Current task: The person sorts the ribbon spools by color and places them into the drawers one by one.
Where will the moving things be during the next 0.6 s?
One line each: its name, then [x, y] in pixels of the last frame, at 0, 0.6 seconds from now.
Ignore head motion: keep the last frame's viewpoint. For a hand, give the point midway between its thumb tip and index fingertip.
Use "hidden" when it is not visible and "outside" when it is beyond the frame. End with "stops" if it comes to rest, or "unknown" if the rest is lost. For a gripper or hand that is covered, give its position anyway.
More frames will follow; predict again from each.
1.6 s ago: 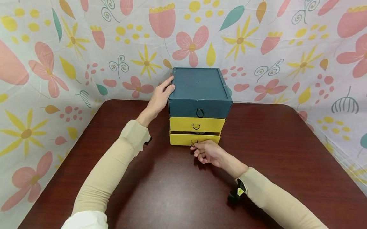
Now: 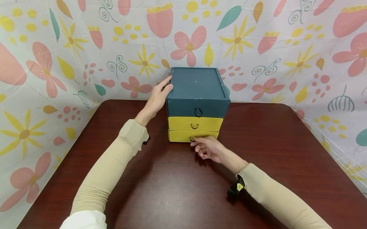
right hand: [198, 143] [210, 136]

